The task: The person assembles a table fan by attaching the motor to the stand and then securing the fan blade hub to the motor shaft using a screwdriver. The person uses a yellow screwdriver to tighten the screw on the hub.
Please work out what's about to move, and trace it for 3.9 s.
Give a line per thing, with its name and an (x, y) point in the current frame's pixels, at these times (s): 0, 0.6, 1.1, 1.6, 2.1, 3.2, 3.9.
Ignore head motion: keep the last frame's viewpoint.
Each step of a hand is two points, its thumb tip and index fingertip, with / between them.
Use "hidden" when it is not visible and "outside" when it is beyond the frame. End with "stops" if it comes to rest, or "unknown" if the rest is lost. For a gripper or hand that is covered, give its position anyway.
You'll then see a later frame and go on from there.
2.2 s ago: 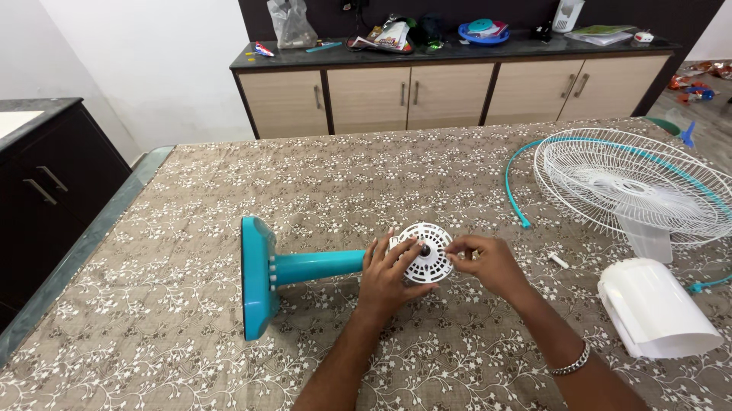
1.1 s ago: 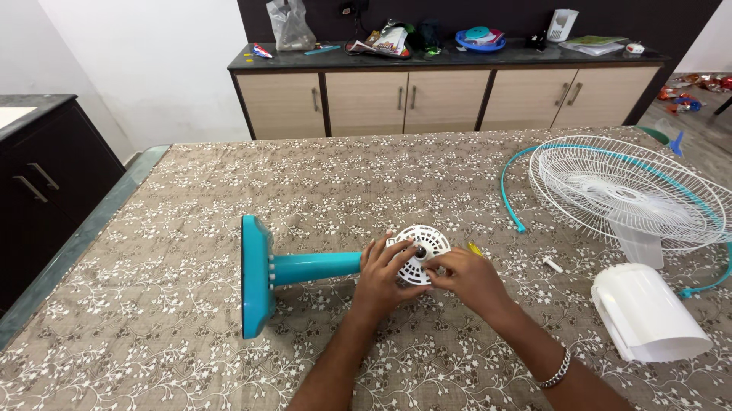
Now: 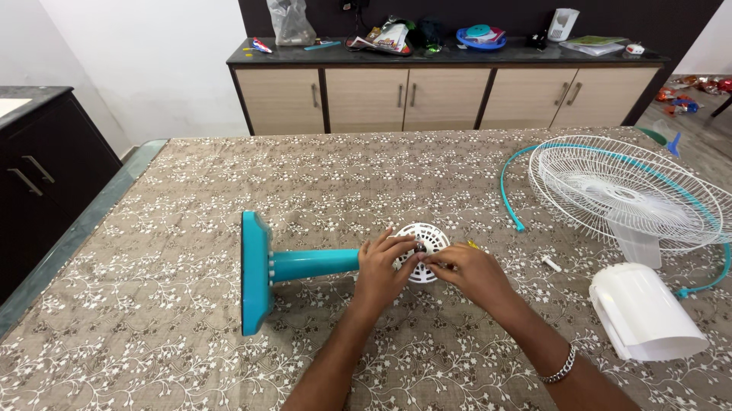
small metal screw: (421, 260) (429, 258) (435, 257) (436, 254) (436, 253) (437, 255) hidden
left hand: (421, 259)/(418, 247) (422, 258)/(421, 246) (429, 271)/(424, 242) (431, 293)/(418, 233) (431, 295)/(423, 240) (423, 262)/(422, 248) (422, 258)/(421, 246)
right hand: (430, 271)/(427, 264) (434, 277)/(432, 265) (438, 263)/(437, 256) (438, 259)/(439, 249) (438, 257)/(439, 249) (440, 260)/(441, 253) (426, 279)/(427, 269)

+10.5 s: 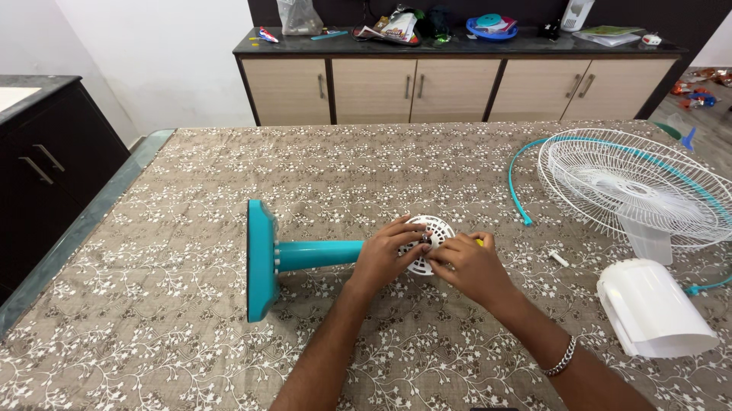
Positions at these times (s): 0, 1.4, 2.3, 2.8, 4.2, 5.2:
yellow screwdriver: (482, 243) (482, 243) (482, 243) (482, 243) (485, 212) (435, 222)
left hand: (427, 251)/(426, 236) (427, 250)/(426, 237) (427, 249)/(423, 240) (431, 257)/(425, 239) (434, 287)/(412, 230) (433, 286)/(411, 231)
right hand: (430, 266)/(432, 259) (427, 265)/(432, 256) (513, 255)/(511, 250) (517, 249)/(513, 245) (468, 221)/(476, 210) (438, 234)/(420, 209)

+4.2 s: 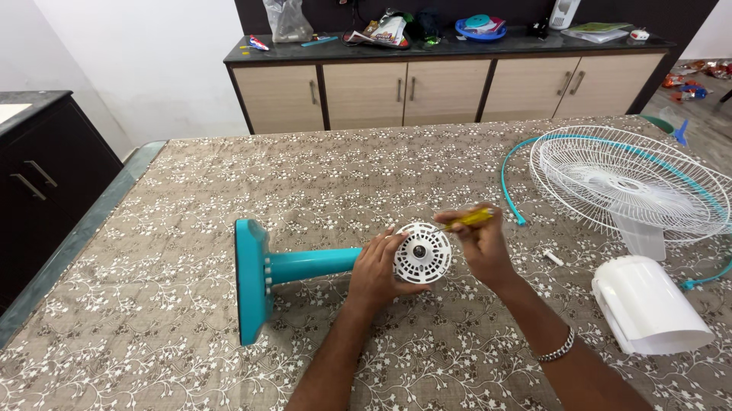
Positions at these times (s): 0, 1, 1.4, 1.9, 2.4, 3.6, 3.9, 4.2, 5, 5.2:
yellow screwdriver: (467, 220) (424, 226) (422, 229) hidden hidden hidden (423, 233) (423, 234) hidden hidden
right hand: (458, 224)/(466, 212) (430, 237)/(411, 213) (420, 238)/(416, 217) (417, 252)/(412, 237) (423, 250)/(418, 237) (425, 246)/(418, 235) (423, 244)/(418, 235) (432, 241)/(420, 226) (423, 245)/(417, 228) (423, 246)/(416, 235)

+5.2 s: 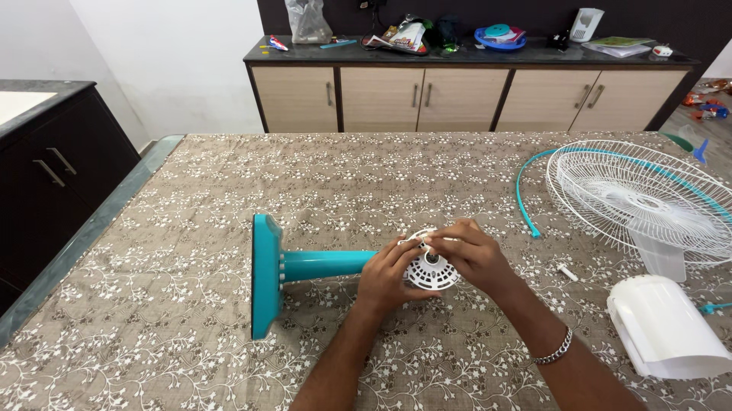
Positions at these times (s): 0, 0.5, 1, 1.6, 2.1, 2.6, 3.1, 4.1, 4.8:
yellow screwdriver: hidden hidden hidden hidden hidden hidden (436, 240) (461, 244) (452, 263)
right hand: (436, 253)/(430, 242) (441, 248)/(432, 236) (435, 251)/(427, 239) (434, 250)/(426, 238) (441, 251)/(427, 239) (438, 248)/(430, 240) (440, 248)/(435, 230) (467, 246)/(469, 233) (452, 266)/(452, 249)

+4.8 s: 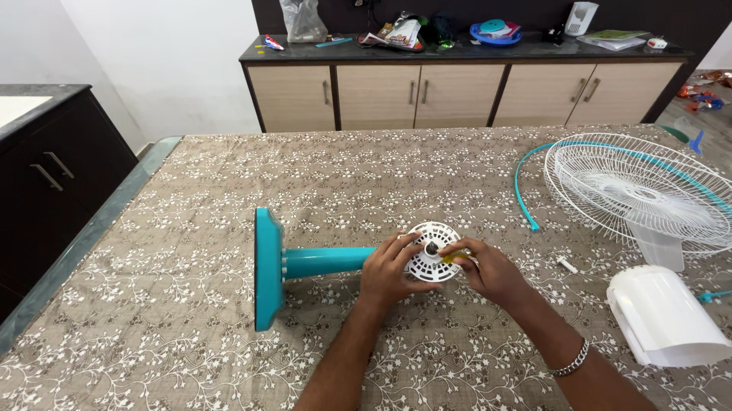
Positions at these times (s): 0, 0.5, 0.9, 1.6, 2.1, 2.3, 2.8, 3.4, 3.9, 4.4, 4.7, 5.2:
right hand: (451, 260)/(450, 244) (447, 265)/(435, 252) (439, 269)/(432, 258) (444, 268)/(437, 256) (457, 273)/(449, 257) (454, 278)/(448, 263) (444, 279)/(438, 262) (441, 268)/(431, 256) (438, 265)/(430, 255) (437, 267)/(428, 261) (433, 267)/(437, 252) (438, 265)/(439, 251)

